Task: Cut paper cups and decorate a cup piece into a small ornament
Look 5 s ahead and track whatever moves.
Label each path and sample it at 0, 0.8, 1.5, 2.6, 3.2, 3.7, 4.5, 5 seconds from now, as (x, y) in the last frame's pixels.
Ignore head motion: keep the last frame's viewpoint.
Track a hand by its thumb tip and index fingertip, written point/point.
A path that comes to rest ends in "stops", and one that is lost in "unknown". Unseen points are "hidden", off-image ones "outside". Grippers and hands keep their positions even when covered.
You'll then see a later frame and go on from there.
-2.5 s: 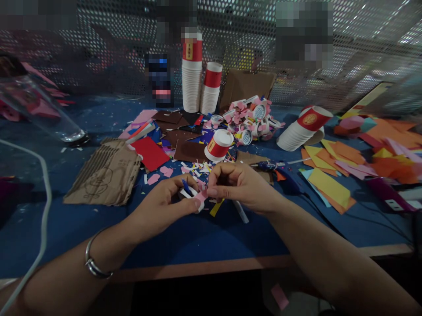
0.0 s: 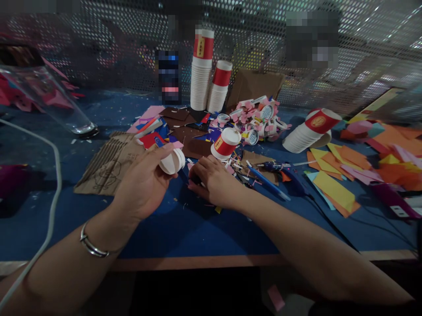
white cut paper cup piece with blue strip: (171, 162) (165, 157) (173, 160) (182, 172) (179, 170) (181, 175) (186, 179) (187, 178)
small pink paper cutout: hidden hidden hidden (199, 171) (197, 172) (199, 179) stops
left hand: (175, 143)/(174, 143) (168, 137)/(162, 137) (176, 144)/(176, 146) (184, 167)/(184, 161) (182, 165)/(184, 159) (186, 171)/(187, 167) (196, 178)/(196, 172) (199, 179)/(197, 170)
right hand: (188, 183)/(191, 180) (190, 188)/(192, 186) (190, 187)/(193, 186) (203, 173)/(200, 171) (199, 177)/(200, 172) (203, 179)/(203, 179) (201, 184)/(205, 182) (200, 183)/(204, 182)

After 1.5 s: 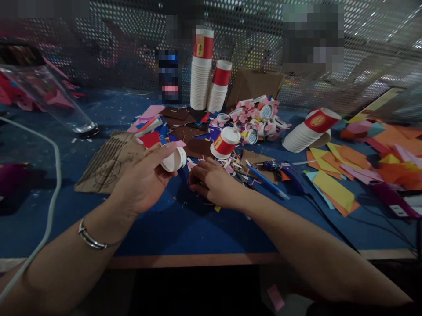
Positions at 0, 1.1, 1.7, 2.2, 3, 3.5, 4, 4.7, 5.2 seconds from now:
white cut paper cup piece with blue strip: (173, 159) (181, 171) (178, 169) (180, 174) (185, 177) (186, 177) (187, 175) (191, 176) (191, 177)
small pink paper cutout: hidden (198, 170) (197, 170) (198, 177) (200, 179) (200, 176) (201, 172) (200, 170) (198, 169)
left hand: (176, 142)/(175, 145) (184, 166)/(184, 160) (182, 163)/(184, 158) (185, 170)/(186, 165) (195, 177)/(196, 170) (198, 177)/(196, 169) (200, 175)/(198, 170) (202, 179)/(201, 171) (200, 182)/(196, 168)
right hand: (190, 186)/(193, 185) (202, 171)/(200, 170) (198, 176)/(200, 171) (202, 178)/(202, 178) (200, 182)/(204, 181) (199, 182)/(203, 180) (199, 181)/(203, 177) (197, 186)/(207, 179) (201, 183)/(208, 178)

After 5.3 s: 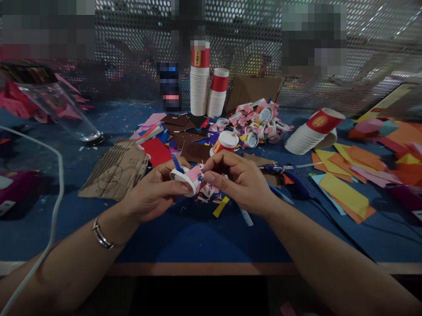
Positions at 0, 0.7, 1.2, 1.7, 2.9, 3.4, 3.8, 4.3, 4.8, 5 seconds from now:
white cut paper cup piece with blue strip: (185, 182) (174, 161) (179, 166) (167, 158) (204, 193) (204, 199) stops
blue hot glue gun: (292, 176) (292, 176) (291, 175) (291, 174) (273, 178) (269, 180) (266, 181) (262, 183) stops
small pink paper cutout: (194, 174) (190, 161) hidden hidden hidden hidden hidden hidden hidden hidden
left hand: (196, 189)/(192, 173) (182, 156)/(179, 155) (189, 166)/(187, 150) (175, 153)/(172, 150) (210, 198)/(216, 190) (211, 203)/(219, 199) (211, 206)/(220, 200) (207, 203)/(216, 199) stops
right hand: (199, 177)/(205, 176) (207, 169)/(212, 170) (231, 167)/(231, 168) (287, 178)/(294, 175) (275, 190)/(295, 180) unknown

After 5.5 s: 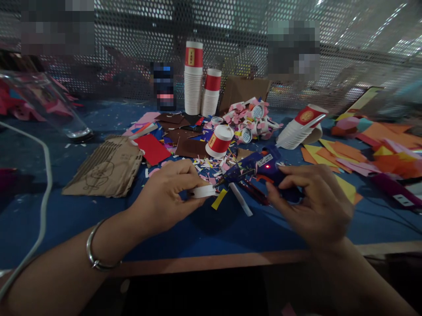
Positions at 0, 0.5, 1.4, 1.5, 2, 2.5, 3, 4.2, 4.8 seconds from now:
white cut paper cup piece with blue strip: (203, 190) (203, 189) (205, 194) (204, 195) (204, 194) (204, 196) (203, 195) (177, 152) (179, 151)
blue hot glue gun: (261, 168) (265, 167) (256, 172) (255, 173) (256, 172) (255, 173) (268, 171) (287, 162) (287, 162)
left hand: (205, 192)/(208, 193) (202, 191)/(210, 185) (199, 196)/(209, 197) (199, 195)/(208, 196) (198, 196)/(206, 199) (197, 192)/(202, 195) (197, 189)/(202, 192) (180, 150)/(174, 142) (182, 148)/(180, 144)
right hand: (268, 182)/(280, 192) (270, 181)/(288, 187) (264, 185)/(274, 197) (264, 186)/(275, 198) (265, 185)/(277, 199) (264, 185)/(275, 202) (271, 187)/(285, 201) (227, 185)/(227, 187) (213, 183)/(214, 185)

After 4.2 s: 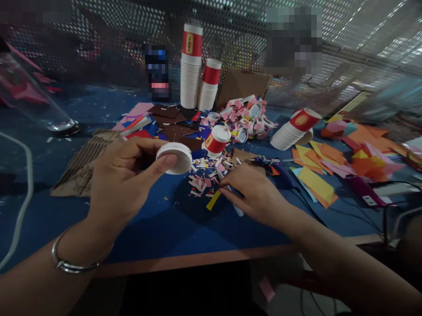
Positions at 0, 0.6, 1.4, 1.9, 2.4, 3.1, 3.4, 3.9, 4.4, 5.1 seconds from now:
white cut paper cup piece with blue strip: (174, 158) (176, 155) (178, 158) (169, 150) (168, 152) (185, 181) (187, 197) (186, 213) (186, 218) (186, 217)
small pink paper cutout: hidden hidden hidden hidden hidden (205, 182) (202, 199) (201, 216) (200, 221) (200, 221)
left hand: (177, 156)/(171, 148) (179, 152)/(177, 148) (182, 153)/(178, 150) (173, 147)/(164, 146) (174, 150)/(168, 149) (183, 184)/(190, 183) (190, 199)/(192, 198) (190, 216)/(192, 216) (191, 217)/(191, 220) (190, 219)/(196, 221)
right hand: (222, 188)/(221, 189) (208, 183)/(209, 185) (210, 178)/(211, 179) (185, 181)/(182, 179) (199, 181)/(196, 186) (207, 182)/(205, 187) (204, 202)/(207, 207) (200, 223)/(213, 223) (201, 225)/(209, 227) (197, 229)/(201, 228)

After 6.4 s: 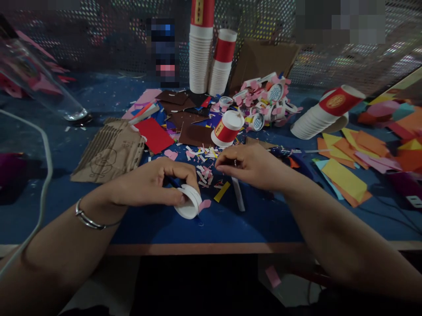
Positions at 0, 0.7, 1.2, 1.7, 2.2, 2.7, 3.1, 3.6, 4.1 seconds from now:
white cut paper cup piece with blue strip: (189, 201) (189, 207) (191, 207) (192, 210) (191, 214) (187, 201) (190, 190) (192, 177) (193, 180)
small pink paper cutout: (205, 205) (205, 210) (207, 210) (208, 211) (207, 216) (204, 202) (208, 189) hidden hidden
left hand: (193, 204)/(196, 205) (193, 208)/(196, 211) (192, 207)/(196, 210) (194, 211)/(197, 214) (187, 214)/(197, 220) (192, 204)/(191, 207) (193, 196)/(194, 194) (195, 177)/(198, 181) (194, 177)/(195, 184)
right hand: (217, 169)/(217, 172) (203, 171)/(202, 172) (193, 154)/(191, 151) (191, 147)/(191, 148) (196, 158)/(199, 161) (188, 167)/(187, 165) (191, 162)/(191, 161) (200, 170)/(205, 168) (195, 178)/(202, 174)

